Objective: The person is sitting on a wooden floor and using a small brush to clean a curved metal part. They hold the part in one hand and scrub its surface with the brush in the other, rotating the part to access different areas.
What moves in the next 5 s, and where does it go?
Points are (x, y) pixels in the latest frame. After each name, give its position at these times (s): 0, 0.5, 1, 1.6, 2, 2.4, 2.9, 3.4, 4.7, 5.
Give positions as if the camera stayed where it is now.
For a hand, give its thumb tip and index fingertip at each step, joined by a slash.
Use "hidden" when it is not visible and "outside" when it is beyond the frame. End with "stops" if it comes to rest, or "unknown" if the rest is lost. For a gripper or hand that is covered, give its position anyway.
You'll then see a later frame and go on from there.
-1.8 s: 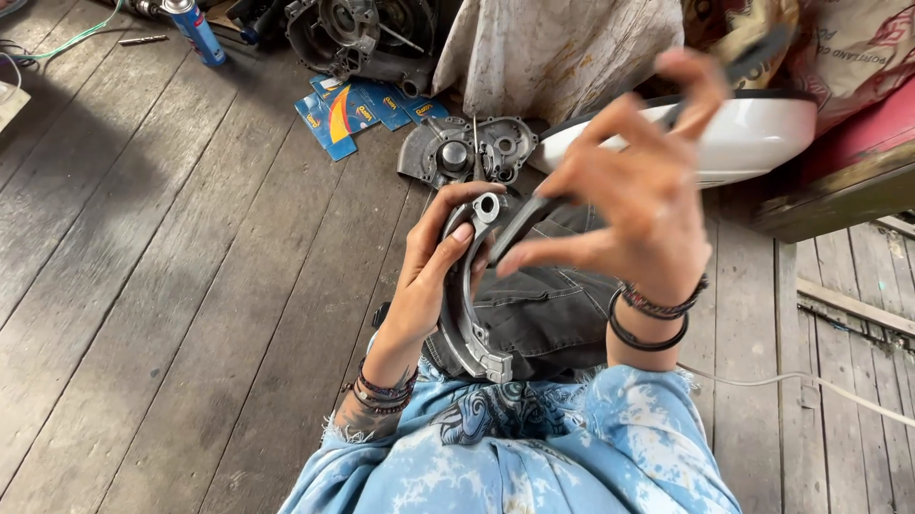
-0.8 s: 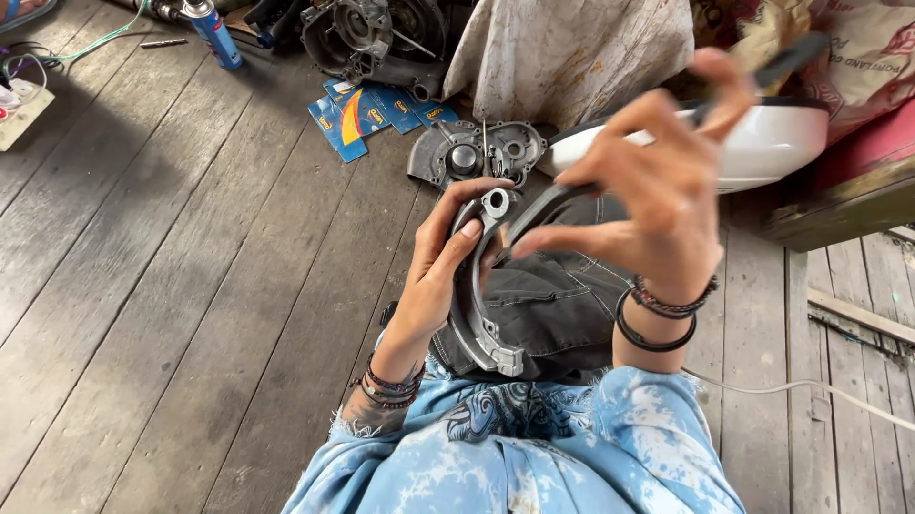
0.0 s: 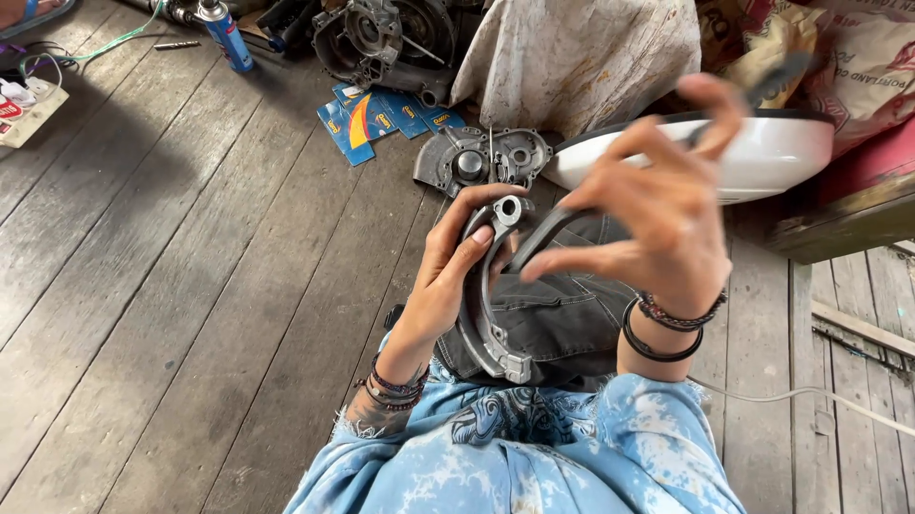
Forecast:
curved metal brake shoe: (476, 300) (483, 304) (486, 304) (486, 244) (485, 247) (484, 248) (482, 247) (468, 241) (478, 306) (474, 312)
small black wire brush: (566, 211) (560, 228) (624, 209) (557, 227) (573, 211) (566, 219) (576, 213) (606, 171) (554, 250) (562, 239)
left hand: (489, 226)/(522, 195) (495, 229)/(528, 203) (505, 249)/(519, 188) (491, 257)/(495, 210) (503, 256)/(499, 208) (496, 263)/(494, 212) (494, 263)/(494, 214) (480, 245)/(496, 208) (492, 237)/(493, 261) (496, 232)/(524, 318)
right hand: (512, 281)/(573, 202) (511, 284)/(570, 219) (592, 293)/(627, 199) (514, 282)/(569, 206) (525, 271)/(588, 198) (515, 283)/(574, 207) (527, 274)/(589, 198) (551, 223)/(616, 158) (522, 309)/(566, 242) (530, 307)/(575, 225)

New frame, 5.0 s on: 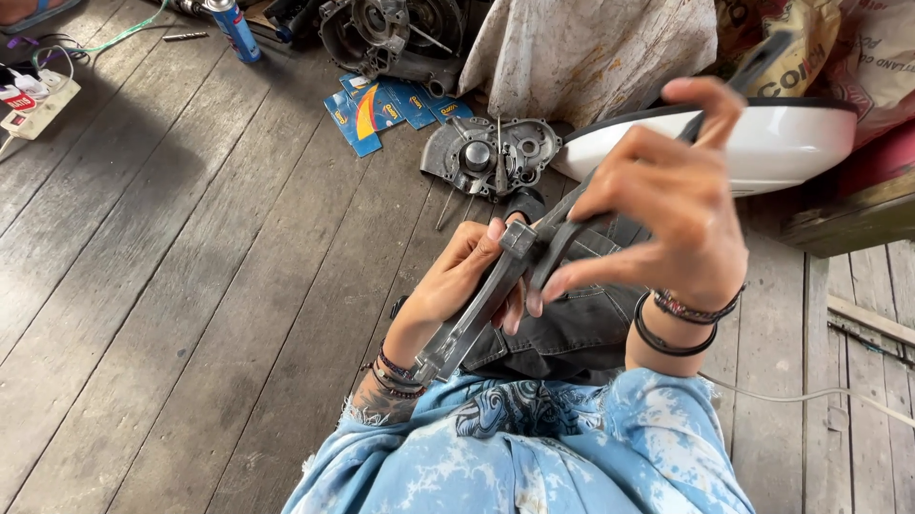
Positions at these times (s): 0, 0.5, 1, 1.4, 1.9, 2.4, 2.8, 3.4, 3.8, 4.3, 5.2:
curved metal brake shoe: (479, 304) (484, 301) (489, 304) (496, 305) (498, 296) (494, 280) (499, 282) (500, 236) (496, 233) (497, 240) (503, 236)
small black wire brush: (569, 230) (578, 223) (590, 224) (592, 229) (601, 207) (571, 189) (571, 197) (597, 189) (596, 165) (599, 191) (604, 182)
left hand: (501, 223)/(530, 310) (503, 222)/(527, 302) (509, 224)/(528, 300) (517, 231)/(533, 301) (517, 216)/(535, 266) (485, 207)/(519, 226) (489, 207)/(516, 234) (535, 249)/(502, 217) (531, 233)/(502, 216) (527, 246)/(501, 220) (530, 242)/(510, 214)
right hand: (535, 299)/(582, 215) (544, 288)/(596, 206) (556, 288)/(606, 207) (559, 309)/(604, 216) (577, 284)/(603, 190) (521, 251)/(585, 173) (524, 258)/(586, 179) (569, 247)/(605, 176) (547, 212)/(615, 150) (545, 253)/(615, 178) (547, 247)/(617, 173)

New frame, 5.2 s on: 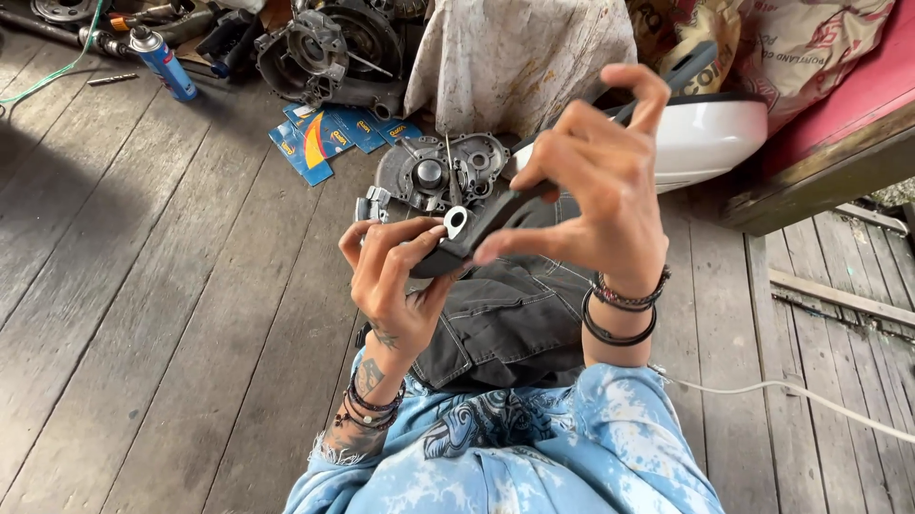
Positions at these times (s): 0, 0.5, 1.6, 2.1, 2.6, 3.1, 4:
curved metal brake shoe: (436, 257) (444, 255) (441, 257) (443, 258) (444, 258) (447, 255) (466, 268)
small black wire brush: (518, 197) (513, 198) (511, 205) (500, 229) (495, 240) (534, 206) (528, 220)
left hand: (463, 259)/(440, 235) (457, 256)/(447, 229) (463, 253)/(447, 233) (460, 253)/(453, 233) (466, 255)/(453, 235) (476, 257)/(456, 222) (483, 270)/(477, 239)
right hand: (472, 265)/(530, 186) (473, 258)/(523, 183) (466, 269)/(521, 191) (466, 292)/(508, 212) (458, 301)/(504, 222) (486, 272)/(544, 183) (488, 291)/(545, 203)

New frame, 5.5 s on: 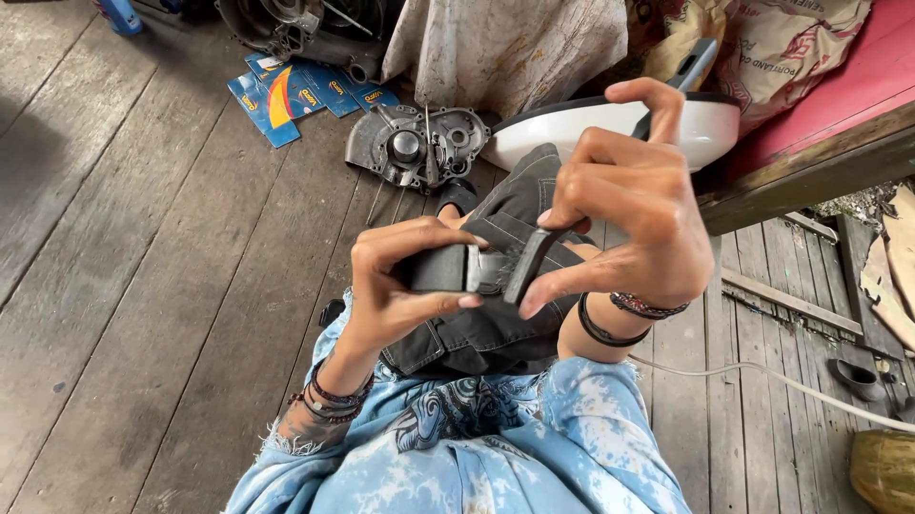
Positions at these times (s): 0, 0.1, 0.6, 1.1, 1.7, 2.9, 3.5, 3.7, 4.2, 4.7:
curved metal brake shoe: (446, 268) (435, 253) (431, 277) (427, 292) (402, 266) (441, 265) (440, 250) (448, 247) (435, 245) (437, 244)
small black wire brush: (546, 238) (561, 229) (529, 208) (506, 217) (484, 278) (505, 258) (485, 278) (478, 283) stops
left hand: (482, 301)/(476, 246) (444, 250)/(458, 216) (447, 228)/(454, 223) (444, 241)/(451, 235) (367, 227)/(398, 198) (436, 312)/(447, 268) (411, 288)/(439, 250) (401, 268)/(441, 241) (388, 255)/(424, 240) (393, 244)/(428, 229)
right hand: (520, 318)/(563, 229) (535, 306)/(571, 217) (477, 264)/(538, 185) (462, 278)/(517, 193) (483, 286)/(484, 281) (475, 257)/(488, 259) (445, 276)/(458, 273) (438, 275)/(448, 271) (440, 272)/(451, 275) (434, 265)/(445, 268)

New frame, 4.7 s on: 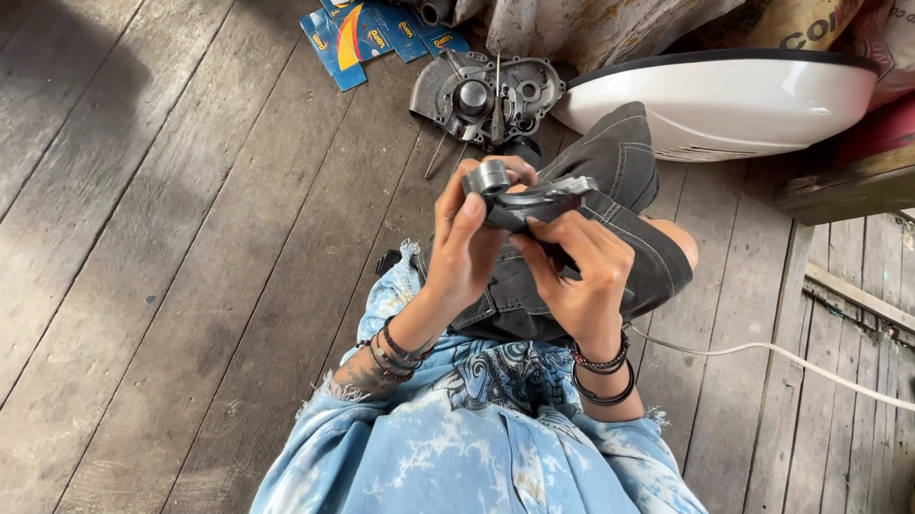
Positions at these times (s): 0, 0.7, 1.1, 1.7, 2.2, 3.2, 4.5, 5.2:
curved metal brake shoe: (520, 204) (505, 184) (512, 173) (502, 155) (503, 155) (498, 156) (507, 185) (507, 180)
small black wire brush: (555, 250) (657, 182) (614, 205) (611, 211) (632, 210) (769, 199) (621, 184) (615, 191)
left hand: (476, 199)/(512, 186) (424, 175)/(478, 147) (424, 187)/(502, 90) (421, 156)/(533, 135) (407, 166)/(528, 125) (398, 179)/(525, 122) (483, 259)/(535, 160) (478, 267)/(531, 158)
right hand: (514, 226)/(525, 230) (642, 185)/(657, 158) (556, 235)/(579, 167) (553, 223)/(568, 163) (585, 232)/(584, 173) (764, 187)/(780, 194) (586, 190)/(598, 179) (577, 189)/(601, 189)

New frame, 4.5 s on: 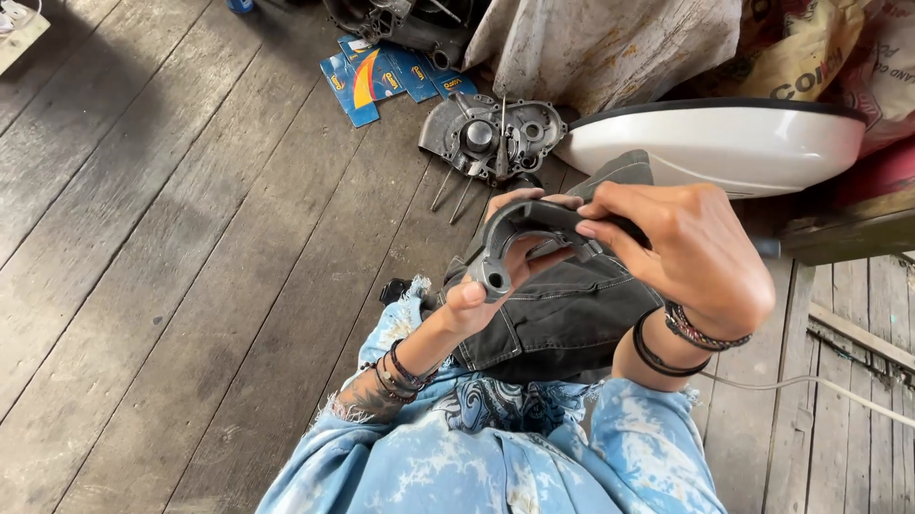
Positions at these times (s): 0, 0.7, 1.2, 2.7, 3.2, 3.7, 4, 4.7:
curved metal brake shoe: (510, 221) (510, 217) (504, 217) (504, 215) (516, 230) (502, 216) (479, 210) (478, 178)
small black wire brush: (618, 223) (612, 229) (617, 226) (611, 203) (585, 201) (577, 201) (620, 217) (573, 185)
left hand: (487, 289)/(537, 199) (482, 296)/(533, 197) (466, 288)/(527, 193) (480, 312)/(533, 184) (469, 278)/(550, 209) (474, 296)/(526, 192) (486, 308)/(492, 167) (390, 218)/(473, 140)
right hand: (584, 227)/(596, 217) (576, 226)/(599, 226) (575, 225)/(597, 222) (570, 212)/(577, 203) (539, 219)/(544, 209) (541, 209)/(550, 196) (584, 210)/(596, 205) (547, 196)/(545, 184)

